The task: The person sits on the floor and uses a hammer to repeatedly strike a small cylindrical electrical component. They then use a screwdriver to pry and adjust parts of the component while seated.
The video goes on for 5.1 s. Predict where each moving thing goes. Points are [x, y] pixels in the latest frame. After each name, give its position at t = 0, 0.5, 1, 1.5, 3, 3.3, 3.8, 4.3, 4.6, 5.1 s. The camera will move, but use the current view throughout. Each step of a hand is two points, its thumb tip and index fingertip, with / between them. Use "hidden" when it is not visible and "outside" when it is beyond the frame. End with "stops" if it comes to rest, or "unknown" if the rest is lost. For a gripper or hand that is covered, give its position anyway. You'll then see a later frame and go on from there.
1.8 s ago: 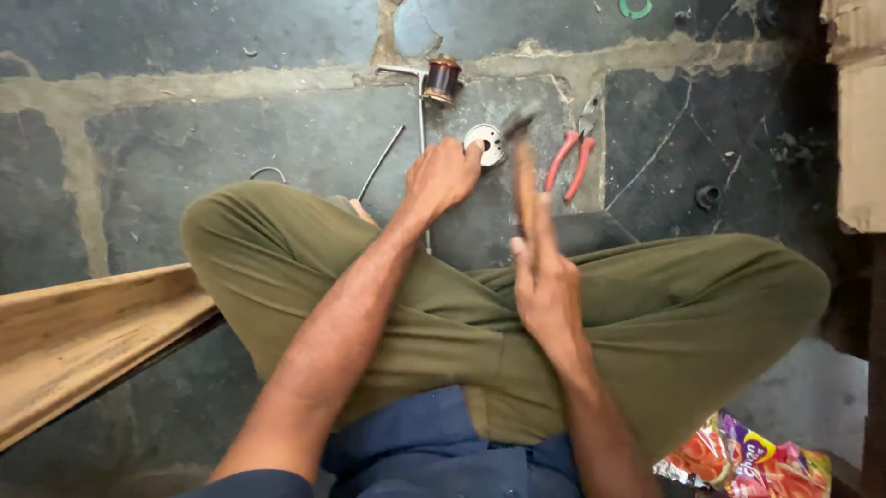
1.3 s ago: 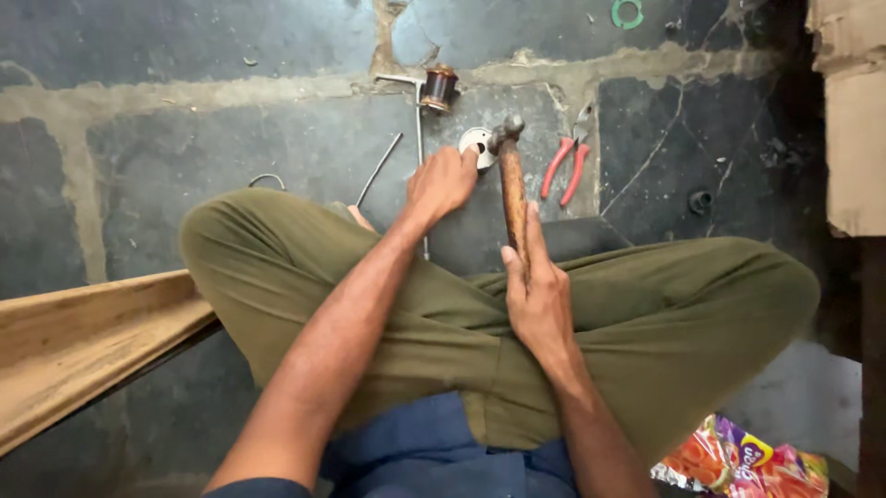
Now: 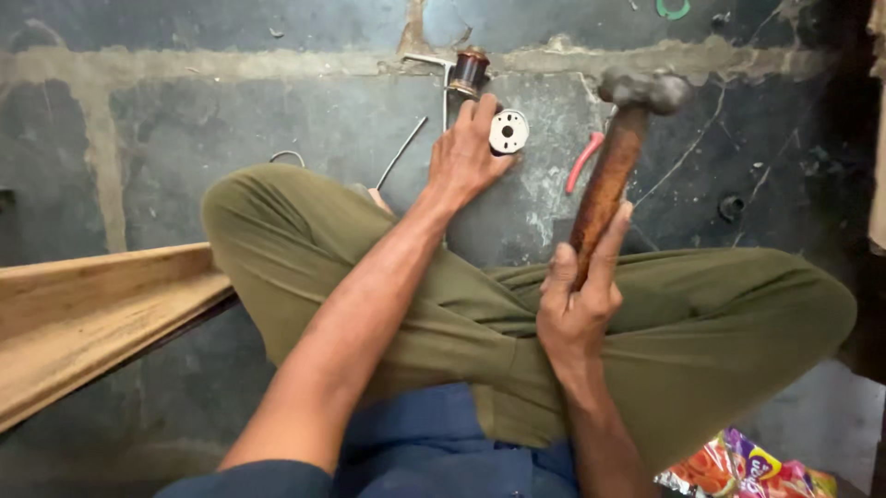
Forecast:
wooden-handled ball-peen hammer: [612, 173] [580, 172] [543, 178] [546, 172] [590, 172] [583, 172] [582, 175] [538, 183] [579, 180] [541, 180]
left hand: [512, 153]/[494, 113] [519, 147]/[488, 104] [507, 143]/[513, 96] [518, 151]/[504, 100] [496, 147]/[515, 92] [511, 164]/[510, 98] [503, 149]/[509, 92] [509, 151]/[512, 100] [508, 152]/[491, 98] [501, 151]/[511, 98]
right hand: [564, 247]/[621, 208] [550, 236]/[599, 191] [539, 237]/[583, 188] [536, 234]/[575, 186] [553, 243]/[603, 200] [551, 240]/[600, 198] [548, 247]/[591, 204] [532, 246]/[570, 200] [545, 246]/[592, 204] [536, 243]/[575, 196]

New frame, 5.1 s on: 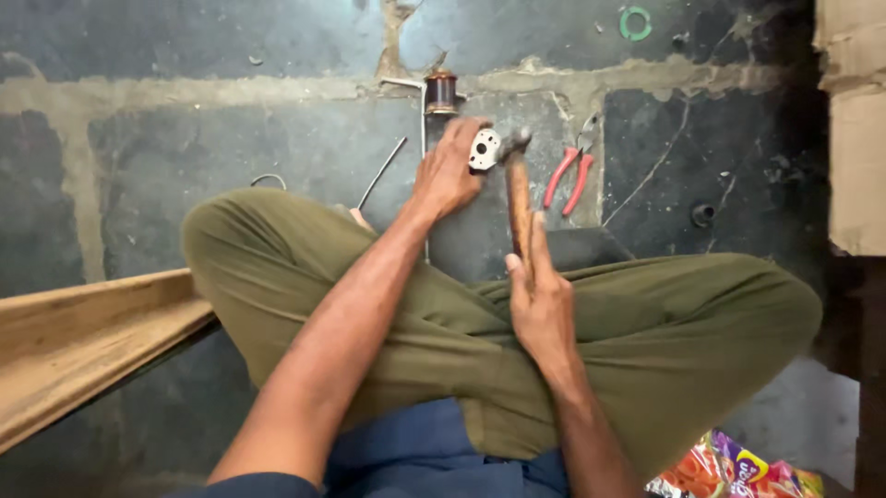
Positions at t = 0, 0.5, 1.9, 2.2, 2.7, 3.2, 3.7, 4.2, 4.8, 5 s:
cylindrical motor housing with white end cap: [483, 149] [479, 148] [490, 153] [493, 157] [494, 160] [499, 158] [499, 158] [497, 156] stops
wooden-handled ball-peen hammer: [518, 196] [525, 195] [547, 173] [516, 173] [515, 181] [535, 179] [564, 168] [573, 179] [535, 192] [581, 187]
left hand: [481, 169]/[488, 118] [488, 171]/[480, 123] [499, 173]/[492, 126] [498, 183]/[489, 123] [492, 176]/[485, 113] [498, 180]/[482, 106] [496, 180]/[481, 108] [499, 179]/[489, 118] [501, 173]/[504, 118] [499, 181]/[483, 133]
right hand: [516, 257]/[551, 211] [519, 258]/[555, 213] [533, 250]/[574, 202] [516, 223]/[547, 173] [513, 240]/[543, 190] [526, 237]/[561, 190] [545, 232]/[584, 190] [546, 247]/[591, 203] [524, 247]/[560, 199] [548, 262]/[594, 221]

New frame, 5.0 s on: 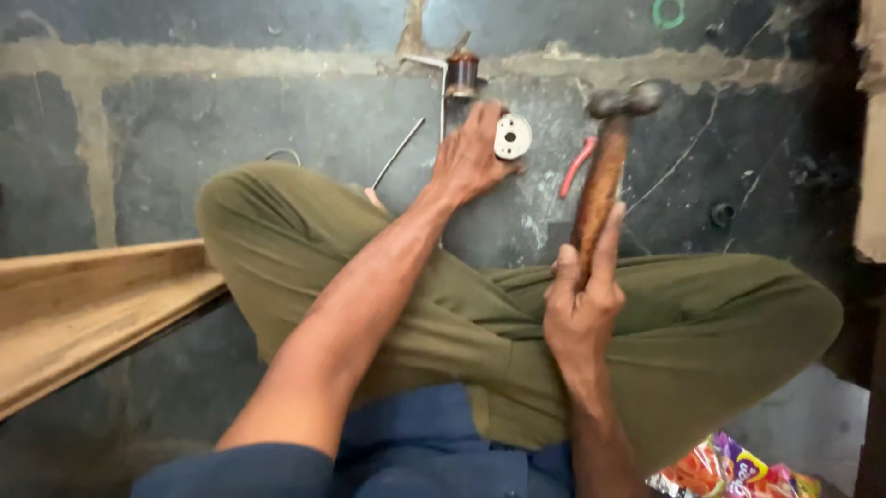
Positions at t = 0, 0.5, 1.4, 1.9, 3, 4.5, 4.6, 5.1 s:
cylindrical motor housing with white end cap: [509, 138] [508, 139] [508, 139] [515, 109] [529, 154] [556, 175] [549, 174] [430, 71]
wooden-handled ball-peen hammer: [602, 177] [620, 166] [578, 201] [609, 107] [543, 168] stops
metal T-handle wrench: [443, 118] [443, 118] [443, 118] [443, 118] [443, 118] [443, 118] [443, 118] [439, 180]
left hand: [515, 167]/[501, 117] [515, 167]/[504, 116] [518, 173]/[497, 117] [536, 144]/[514, 79] [529, 172]/[512, 158] [554, 222]/[563, 127] [552, 210]/[554, 136] [469, 81]/[414, 47]
right hand: [563, 252]/[613, 213] [573, 237]/[631, 201] [546, 261]/[595, 216] [588, 159]/[624, 120] [508, 201]/[576, 134] [521, 191]/[582, 150] [522, 189]/[567, 149] [442, 210]/[460, 181]

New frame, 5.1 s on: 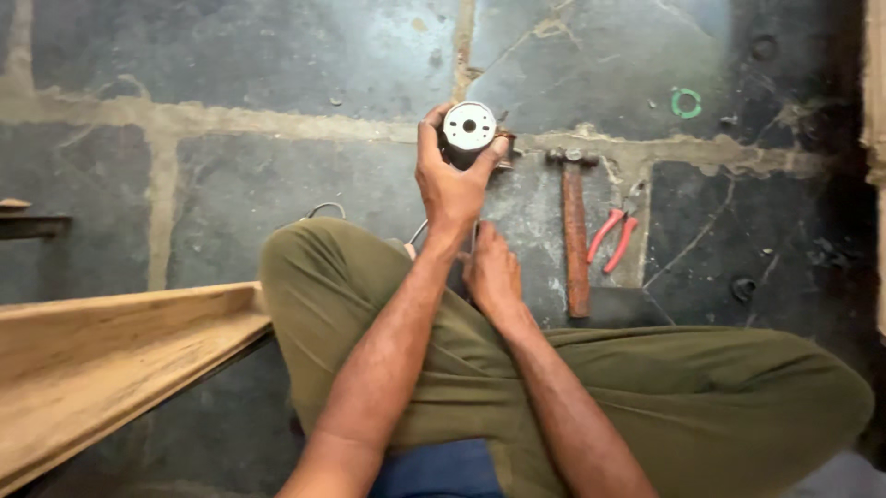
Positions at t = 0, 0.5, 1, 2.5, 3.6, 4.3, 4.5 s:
cylindrical motor housing with white end cap: [468, 131] [483, 142] [539, 188] [537, 204] stops
metal T-handle wrench: [473, 232] [483, 183] [614, 228] [590, 235] [583, 235] [579, 235] [593, 233]
left hand: [503, 142]/[455, 110] [517, 152]/[463, 113] [553, 212]/[535, 163] [536, 222]/[541, 180] [543, 226]/[537, 181] [536, 221]/[538, 185] [533, 220]/[543, 179]
right hand: [464, 255]/[483, 228] [486, 174]/[477, 174] [606, 296]/[605, 269] [598, 320]/[621, 282] [595, 304]/[616, 266] [593, 309]/[613, 269] [600, 300]/[619, 267]

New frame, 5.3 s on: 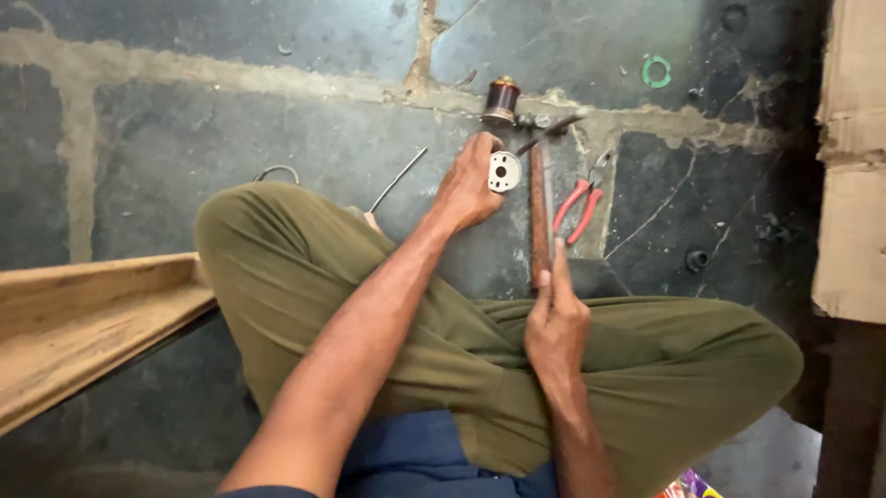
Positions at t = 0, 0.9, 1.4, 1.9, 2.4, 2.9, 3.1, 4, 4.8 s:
cylindrical motor housing with white end cap: [501, 172] [498, 175] [501, 174] [500, 172] [496, 176] [496, 178] [496, 178] [485, 187] [470, 185]
metal T-handle wrench: [550, 198] [560, 200] [629, 196] [622, 199] [595, 208] [529, 211] [612, 204] [568, 212] [649, 153]
left hand: [496, 185]/[496, 147] [495, 188]/[492, 149] [489, 188]/[494, 149] [498, 187]/[497, 149] [493, 191]/[485, 151] [487, 189]/[487, 151] [489, 188]/[488, 150] [484, 199]/[501, 172] [464, 210]/[474, 166]
right hand: [545, 270]/[564, 233] [555, 285]/[578, 246] [582, 291]/[617, 261] [575, 286]/[605, 250] [563, 293]/[586, 260] [546, 288]/[566, 249] [559, 296]/[589, 260] [558, 285]/[573, 257] [610, 211]/[623, 185]

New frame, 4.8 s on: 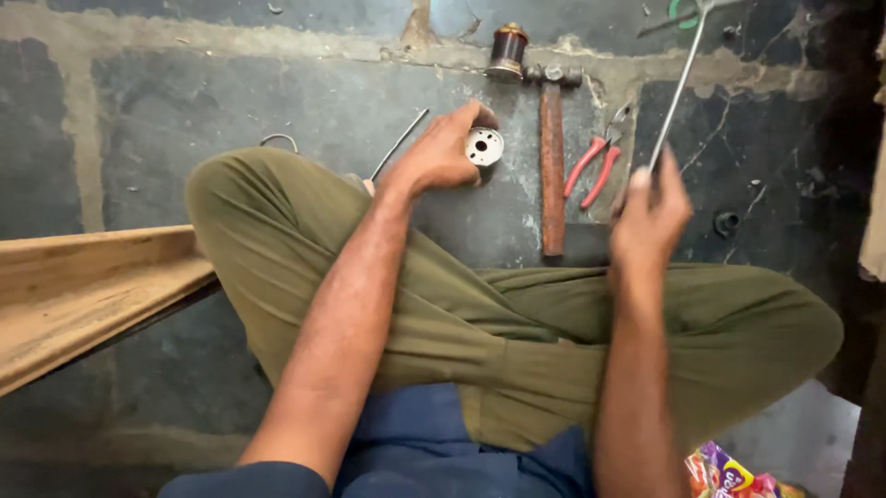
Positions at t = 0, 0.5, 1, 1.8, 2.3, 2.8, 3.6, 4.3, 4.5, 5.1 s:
cylindrical motor housing with white end cap: [483, 147] [501, 144] [495, 140] [499, 144] [501, 143] [502, 142] [498, 148] [505, 148] [503, 149] [506, 139]
wooden-handled ball-peen hammer: [551, 160] [551, 160] [566, 139] [638, 169] [620, 162] [612, 170] [544, 191] [601, 175] [568, 186] [627, 176]
metal T-handle wrench: [678, 94] [660, 95] [673, 51] stops
left hand: [477, 174]/[488, 126] [498, 165]/[510, 123] [494, 170]/[492, 123] [494, 170]/[491, 128] [493, 173]/[489, 131] [497, 174]/[491, 127] [498, 177]/[491, 131] [488, 168]/[500, 125] [486, 168]/[498, 128] [477, 149]/[498, 124]
right hand: [636, 169]/[651, 140] [596, 163]/[639, 138] [550, 152]/[568, 132] [597, 213]/[668, 175] [583, 214]/[643, 178] [583, 201]/[642, 160] [534, 202]/[569, 156] [576, 218]/[627, 179] [561, 196]/[613, 155] [594, 202]/[648, 168]

